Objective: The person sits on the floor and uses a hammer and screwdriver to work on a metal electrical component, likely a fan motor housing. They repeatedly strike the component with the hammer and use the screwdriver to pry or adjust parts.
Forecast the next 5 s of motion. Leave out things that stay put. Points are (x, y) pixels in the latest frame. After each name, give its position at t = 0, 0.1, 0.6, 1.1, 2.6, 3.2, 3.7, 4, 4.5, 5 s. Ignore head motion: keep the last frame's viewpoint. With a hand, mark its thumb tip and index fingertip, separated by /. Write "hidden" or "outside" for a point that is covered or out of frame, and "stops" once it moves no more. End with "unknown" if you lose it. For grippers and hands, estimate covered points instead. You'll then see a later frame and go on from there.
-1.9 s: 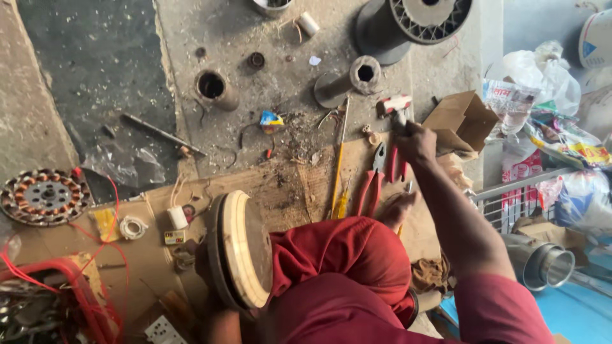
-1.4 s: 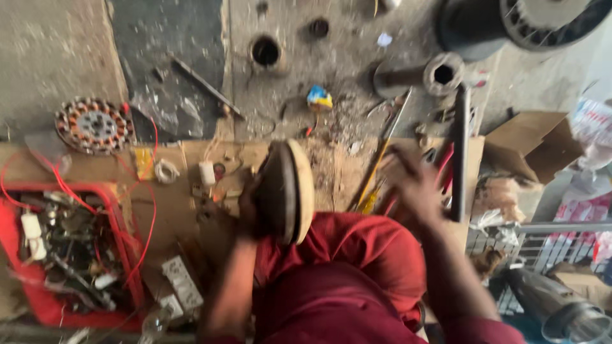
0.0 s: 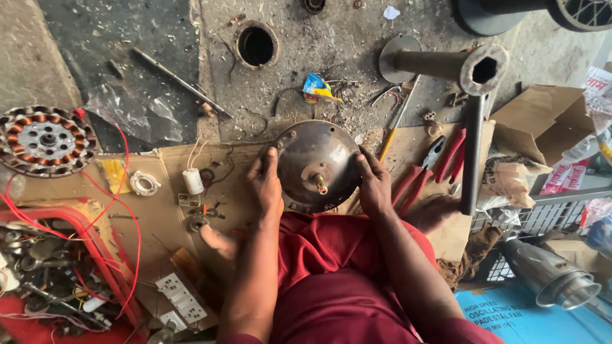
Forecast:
round metal fan motor housing: (318, 166) (317, 165) (317, 162) (318, 162) (323, 188) (329, 176) (323, 170) (319, 166) (323, 163) (321, 160)
left hand: (271, 151)/(275, 145) (273, 148)/(275, 144) (280, 137)/(275, 143) (289, 128)/(282, 126) (297, 207)/(286, 188) (307, 191)/(298, 161) (290, 151)/(285, 138) (285, 159)/(280, 137) (291, 160)/(290, 124) (291, 147)/(280, 141)
right hand: (361, 158)/(359, 147) (361, 160)/(360, 148) (362, 168)/(362, 151) (361, 174)/(359, 156) (374, 188)/(364, 162) (380, 183)/(373, 183) (368, 168)/(360, 175) (363, 157)/(363, 160) (361, 150)/(363, 145) (357, 144)/(365, 149)

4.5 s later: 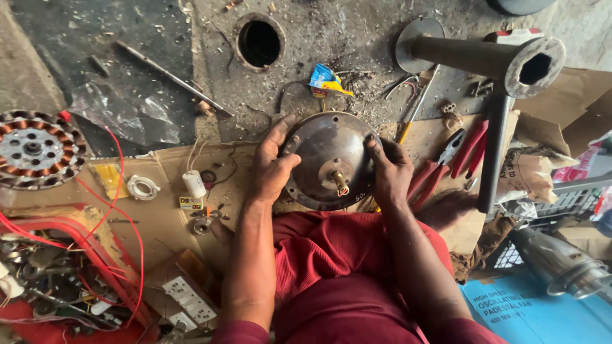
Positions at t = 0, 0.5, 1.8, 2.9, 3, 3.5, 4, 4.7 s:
round metal fan motor housing: (331, 161) (329, 157) (328, 163) (328, 160) (327, 161) (328, 161) (329, 159) (337, 176)
left hand: (296, 158)/(294, 118) (296, 144)/(283, 138) (276, 124)/(282, 146) (267, 137)/(272, 140) (268, 137)/(273, 139) (265, 133)/(270, 143) (268, 132)/(272, 136) (258, 151)/(264, 158)
right hand: (373, 145)/(375, 138) (369, 138)/(376, 142) (379, 129)/(370, 142) (387, 126)/(378, 141) (386, 127)/(379, 140) (385, 126)/(378, 140) (389, 127)/(380, 139) (375, 136)/(380, 136)

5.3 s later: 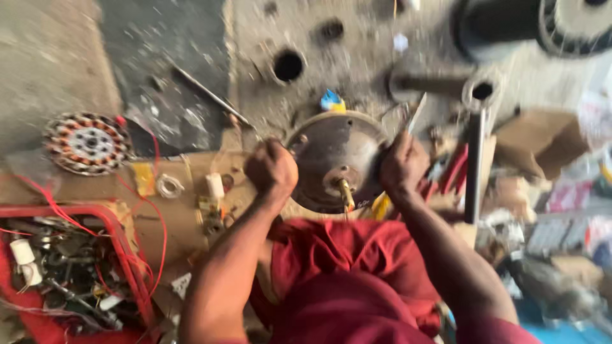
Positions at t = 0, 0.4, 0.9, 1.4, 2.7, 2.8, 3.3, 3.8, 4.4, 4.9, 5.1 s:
round metal fan motor housing: (338, 162) (331, 166) (328, 172) (328, 167) (327, 187) (323, 173) (339, 197) (354, 211) (354, 209) (352, 208) (343, 192)
left hand: (269, 152)/(271, 159) (273, 145)/(275, 157) (256, 179)/(248, 189) (263, 177)/(255, 197) (294, 153)/(279, 157) (296, 155)/(280, 159) (335, 182)/(333, 177) (350, 196)/(320, 197) (351, 200)/(316, 204) (342, 191)/(323, 191) (330, 173)/(329, 169)
right hand: (399, 150)/(401, 155) (371, 156)/(370, 164) (374, 133)/(372, 142) (373, 127)/(372, 139) (352, 137)/(368, 141) (350, 153)/(364, 167) (349, 170)/(347, 173) (362, 174)/(358, 168) (367, 169)/(363, 164) (374, 169)/(376, 167) (369, 178)/(360, 185)

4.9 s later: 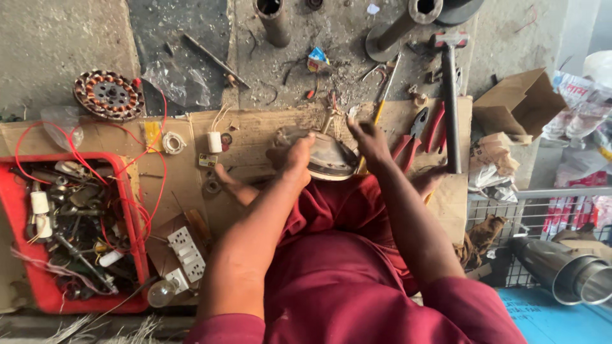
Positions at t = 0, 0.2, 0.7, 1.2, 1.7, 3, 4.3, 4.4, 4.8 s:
round metal fan motor housing: (323, 156) (319, 151) (289, 110) (283, 101) (286, 98) (276, 96) (296, 109) (296, 101) (291, 93)
red-headed hammer with metal handle: (450, 101) (450, 101) (450, 101) (449, 110) (422, 130) (328, 78) (363, 124) (365, 82) (341, 86)
left hand: (312, 135)/(297, 141) (304, 126)/(306, 127) (278, 99)/(259, 77) (301, 127)/(265, 88) (298, 122)/(267, 78) (289, 113)/(268, 77) (317, 131)/(284, 84) (316, 130)/(283, 84) (309, 125)/(282, 77)
right hand: (345, 125)/(350, 130) (343, 139)/(336, 151) (344, 144)/(339, 138) (441, 77)/(453, 75) (420, 116)/(412, 118) (332, 80)/(332, 84) (351, 117)/(348, 104) (359, 99)/(353, 96) (336, 95)/(335, 78)

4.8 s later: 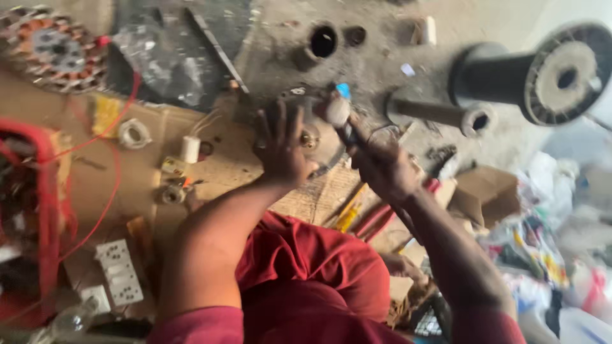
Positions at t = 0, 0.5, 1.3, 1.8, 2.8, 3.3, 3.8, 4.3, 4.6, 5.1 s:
round metal fan motor housing: (304, 134) (303, 136) (307, 137) (306, 136) (333, 152) (368, 166) (368, 157) (382, 161) (382, 161) (375, 157)
red-headed hammer with metal handle: (371, 162) (375, 203) (490, 181) (405, 173) hidden hidden (402, 235) stops
left hand: (313, 171)/(302, 117) (307, 162)/(310, 116) (317, 169)/(290, 117) (314, 172)/(292, 118) (339, 156)/(314, 135) (374, 188)/(365, 174) (385, 172)/(373, 159) stops
right hand: (361, 165)/(360, 141) (366, 184)/(363, 167) (371, 167)/(362, 166) (365, 174)/(359, 162) (356, 205)/(366, 193) (359, 205)/(367, 197) (367, 197)/(371, 199) (412, 191)/(397, 189) (365, 209)/(390, 193) (375, 203)/(383, 197)

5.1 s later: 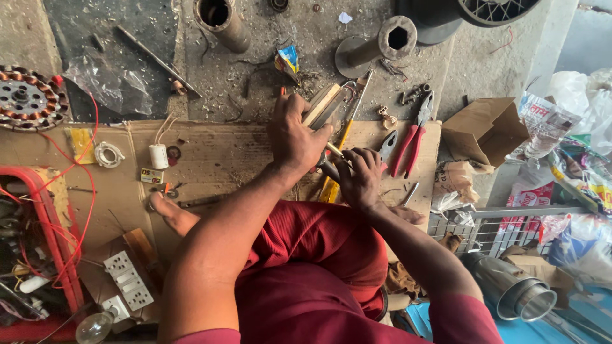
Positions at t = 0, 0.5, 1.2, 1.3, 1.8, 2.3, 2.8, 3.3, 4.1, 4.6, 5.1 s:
round metal fan motor housing: (319, 115) (318, 116) (318, 114) (316, 114) (320, 114) (320, 113) (320, 111) (320, 112) (309, 115) (277, 125) (262, 135)
left hand: (328, 124)/(308, 112) (328, 124)/(305, 111) (328, 123)/(307, 110) (329, 124)/(307, 110) (330, 124)/(308, 110) (331, 125)/(309, 111) (330, 123)/(310, 109) (330, 123)/(307, 109) (318, 118)/(294, 84) (266, 121)/(251, 98) (236, 135)/(226, 118)
right hand: (340, 164)/(345, 156) (365, 138)/(350, 149) (348, 151)/(341, 165) (351, 147)/(336, 161) (338, 163)/(348, 152) (359, 142)/(348, 153) (337, 158)/(334, 163) (342, 160)/(346, 154) (404, 133)/(403, 132) (411, 102)/(416, 99) (371, 115)/(369, 108)

